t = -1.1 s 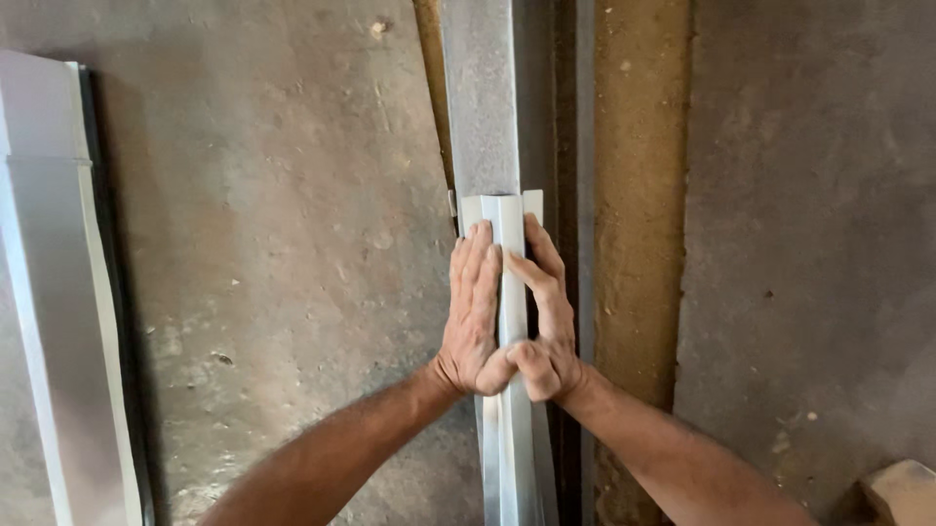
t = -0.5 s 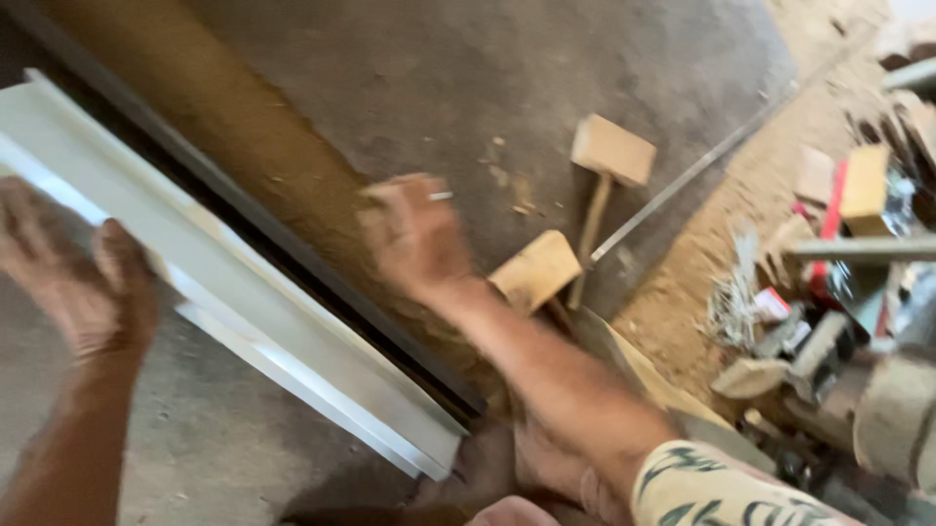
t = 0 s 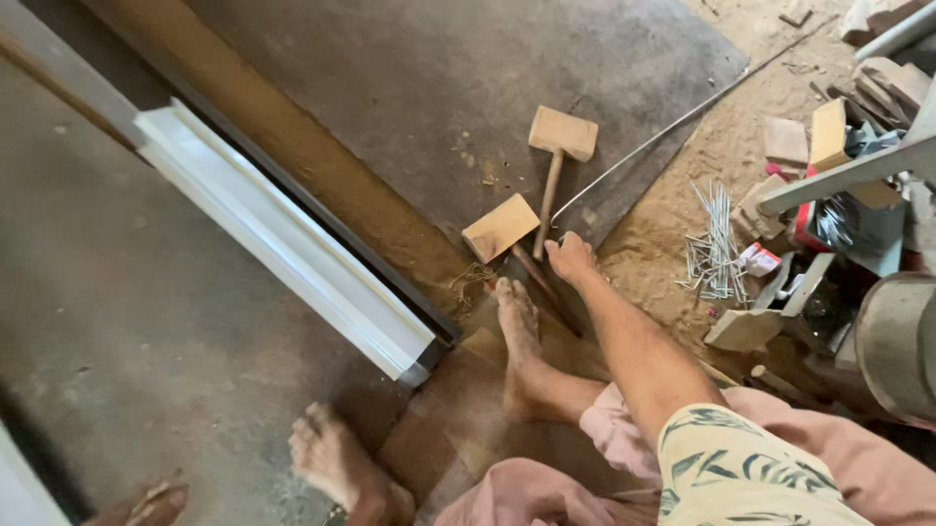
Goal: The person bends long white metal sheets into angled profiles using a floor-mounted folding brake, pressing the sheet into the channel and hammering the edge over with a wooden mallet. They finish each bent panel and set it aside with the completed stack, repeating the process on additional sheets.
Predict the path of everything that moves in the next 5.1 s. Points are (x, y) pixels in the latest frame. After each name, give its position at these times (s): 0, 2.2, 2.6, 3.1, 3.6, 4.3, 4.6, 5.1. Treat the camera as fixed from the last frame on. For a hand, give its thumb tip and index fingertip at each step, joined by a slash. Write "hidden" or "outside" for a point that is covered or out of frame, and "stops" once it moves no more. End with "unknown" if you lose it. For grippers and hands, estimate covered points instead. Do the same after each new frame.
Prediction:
white folded metal sheet: (278, 238) hidden (327, 282) (327, 281) (320, 272) (297, 260) (289, 250) (281, 242)
light wooden mallet with reddish handle: (506, 237) (459, 322) (428, 276) (502, 217) (496, 180) (411, 152) (413, 115) (267, 156)
right hand: (544, 242)/(558, 245) (519, 398)/(520, 409) (497, 363)/(502, 369) (481, 323)/(487, 329) (473, 282)/(476, 303) (408, 243)/(410, 267) (396, 213)/(401, 246) (353, 202)/(361, 229)

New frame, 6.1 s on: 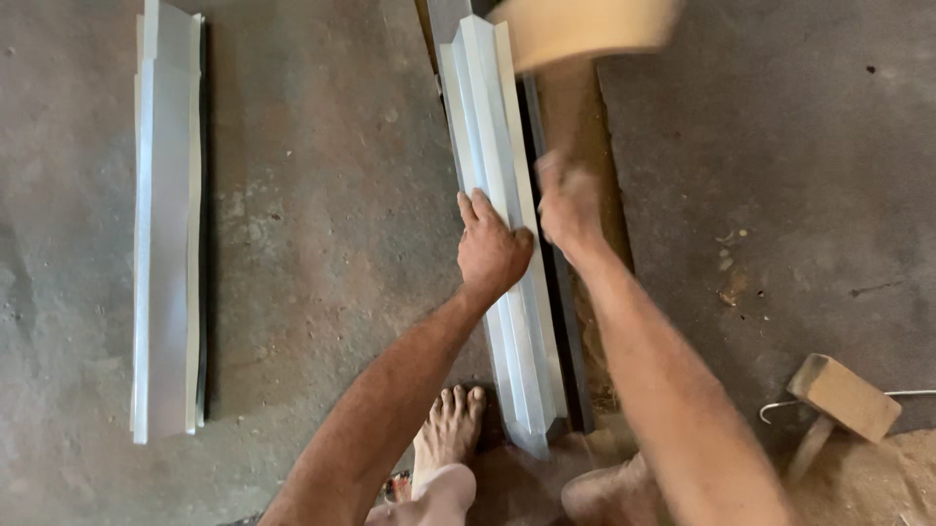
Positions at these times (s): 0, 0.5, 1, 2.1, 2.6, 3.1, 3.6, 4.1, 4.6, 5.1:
white folded metal sheet: (500, 226) (507, 230) (547, 194) (507, 230) (503, 223) (506, 228) (514, 245) (516, 244) (514, 269) (514, 282)
light wooden mallet with reddish handle: (578, 51) (621, 78) (754, 359) (729, 73) (562, 94) (797, 161) (655, 227) (698, 264) (799, 327) (686, 365)
left hand: (517, 233)/(470, 190) (525, 222)/(468, 183) (498, 203)/(510, 105) (528, 245)/(465, 194) (527, 243)/(467, 192) (524, 239)/(467, 188) (548, 362)/(486, 298) (540, 319)/(477, 267) (512, 225)/(463, 180) (510, 220)/(492, 211)
right hand: (583, 127)/(564, 172) (596, 179)/(587, 206) (692, 419)/(685, 439) (667, 115)/(645, 118) (569, 176)/(570, 205) (628, 255)/(612, 275) (632, 316)/(615, 335) (662, 379)/(652, 398) (662, 432)/(643, 442) (665, 464)/(646, 470)

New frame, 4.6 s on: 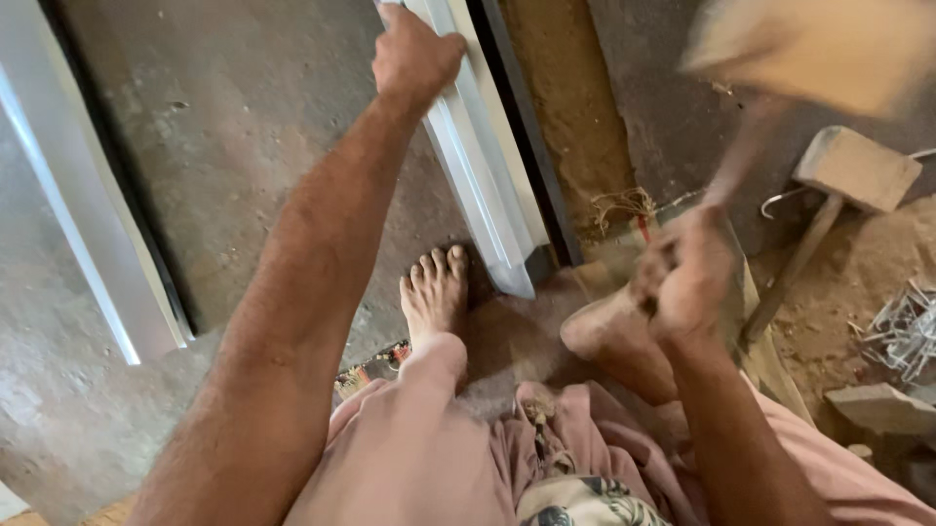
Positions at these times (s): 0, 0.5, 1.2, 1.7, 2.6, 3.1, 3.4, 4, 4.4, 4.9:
white folded metal sheet: (456, 95) (461, 112) (464, 119) (457, 104) (225, 127) (160, 115) stops
white folded metal sheet: (70, 183) (70, 183) (70, 183) (70, 183) (70, 183) (70, 183) (40, 182) outside (140, 136) (481, 125)
light wooden mallet with reddish handle: (797, 80) (668, 162) (610, 228) (554, 261) (682, 175) (708, 171) (692, 177) (670, 181) (689, 184) (656, 220)
left hand: (450, 48)/(380, 5) (447, 43)/(426, 40) (449, 35)/(429, 41) (459, 33)/outside (277, 131)/(207, 100) (173, 152)/(71, 127) (157, 243)/(36, 207) (99, 246)/outside (234, 131)/(125, 83) (467, 102)/(405, 73)
right hand: (649, 243)/(632, 259) (654, 271)/(636, 283) (626, 334)/(622, 341) (622, 355)/(670, 354) (649, 283)/(645, 302) (676, 258)/(665, 281) (676, 266)/(664, 289) (656, 276)/(651, 294) (656, 279)/(648, 305) (634, 334)/(630, 345)

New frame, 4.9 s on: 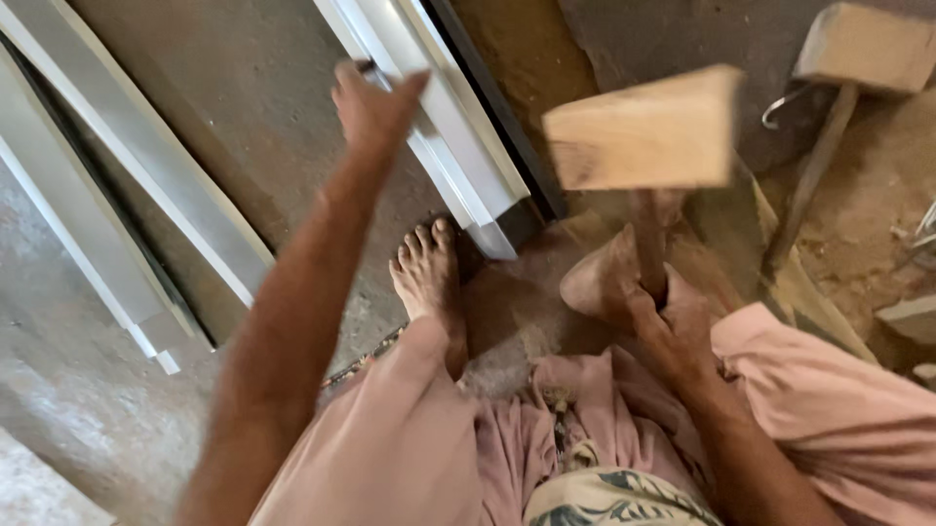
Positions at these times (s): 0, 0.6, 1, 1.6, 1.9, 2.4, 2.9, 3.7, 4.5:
white folded metal sheet: (414, 80) (411, 70) (412, 63) (387, 41) (373, 15) outside outside outside outside
light wooden mallet with reddish handle: (643, 153) (705, 110) (723, 73) outside outside outside outside outside (732, 62)
left hand: (424, 70)/(358, 54) (416, 50)/(335, 18) (421, 48)/(336, 15) (479, 137)/(391, 101) (476, 137)/(392, 100) (481, 139)/(392, 102) (399, 9)/outside (394, 4)/outside outside
right hand: (637, 282)/(639, 295) (618, 249)/(607, 256) (595, 219)/(602, 224) (584, 132)/(576, 159) (546, 77)/(542, 121) outside/(470, 42) outside outside (699, 159)/(690, 189)

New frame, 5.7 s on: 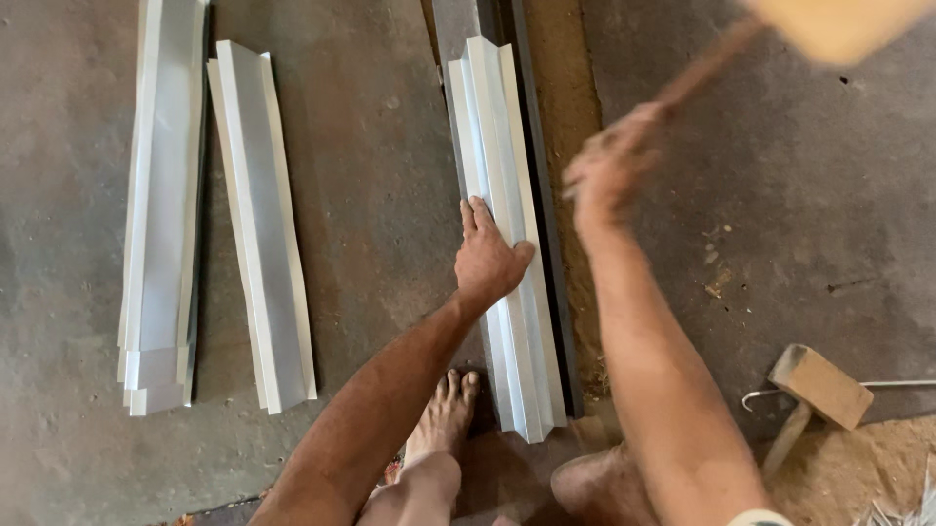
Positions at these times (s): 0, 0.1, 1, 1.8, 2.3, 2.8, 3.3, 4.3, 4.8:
white folded metal sheet: (502, 237) (502, 235) (501, 232) (504, 249) (505, 254) (509, 274) (507, 280) (520, 281) (522, 268)
light wooden mallet with reddish handle: (804, 29) (546, 48) (745, 156) (575, 239) (792, 263) (859, 393) (593, 381) (550, 468) (670, 443)
left hand: (523, 249)/(466, 199) (522, 246)/(467, 196) (522, 243)/(468, 195) (547, 366)/(487, 301) (536, 283)/(483, 244) (515, 230)/(473, 186) (513, 228)/(494, 220) (530, 228)/(489, 199) (536, 226)/(485, 184)
right hand: (623, 112)/(591, 149) (574, 105)/(562, 152) (630, 234)/(612, 252) (588, 321)/(592, 347) (704, 351)/(675, 371) (676, 438)/(651, 448) (611, 487)/(605, 501) outside outside

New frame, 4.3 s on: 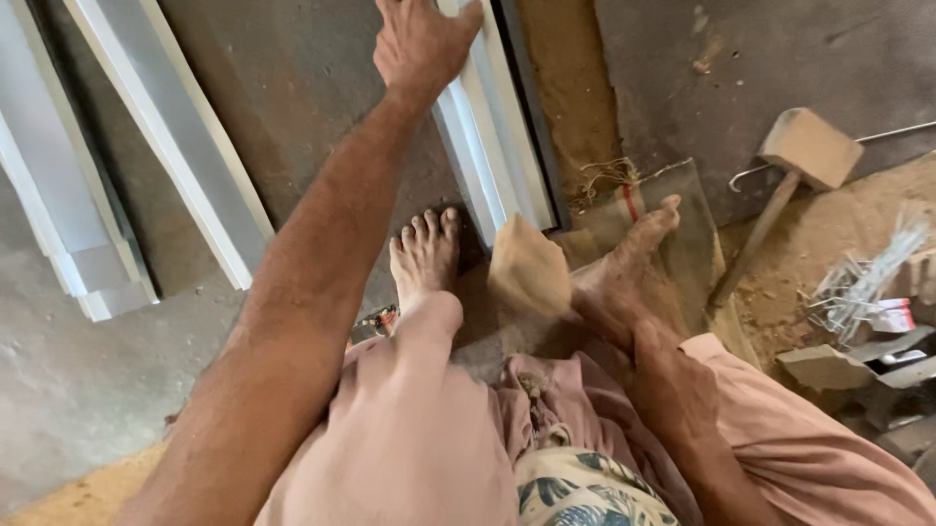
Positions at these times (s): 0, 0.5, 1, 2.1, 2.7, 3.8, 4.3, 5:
white folded metal sheet: (475, 88) (476, 69) outside (472, 77) (241, 38) (147, 97) stops
white folded metal sheet: (47, 139) (47, 139) (47, 139) (47, 139) (47, 139) (11, 119) outside (475, 76)
light wooden mallet with reddish handle: (538, 275) (654, 224) (733, 166) outside (562, 54) (569, 55) (572, 55) (668, 205)
left hand: (474, 13)/outside (481, 8)/outside outside (510, 108)/(434, 33) outside (107, 176)/outside (18, 100)/outside (482, 107)/(416, 71)
right hand: (624, 348)/(641, 325) (641, 323)/(659, 312) (592, 218)/(589, 213) outside (545, 157)/(556, 157) (547, 165)/(567, 166) (547, 170)/(561, 170) (638, 296)/(628, 306)

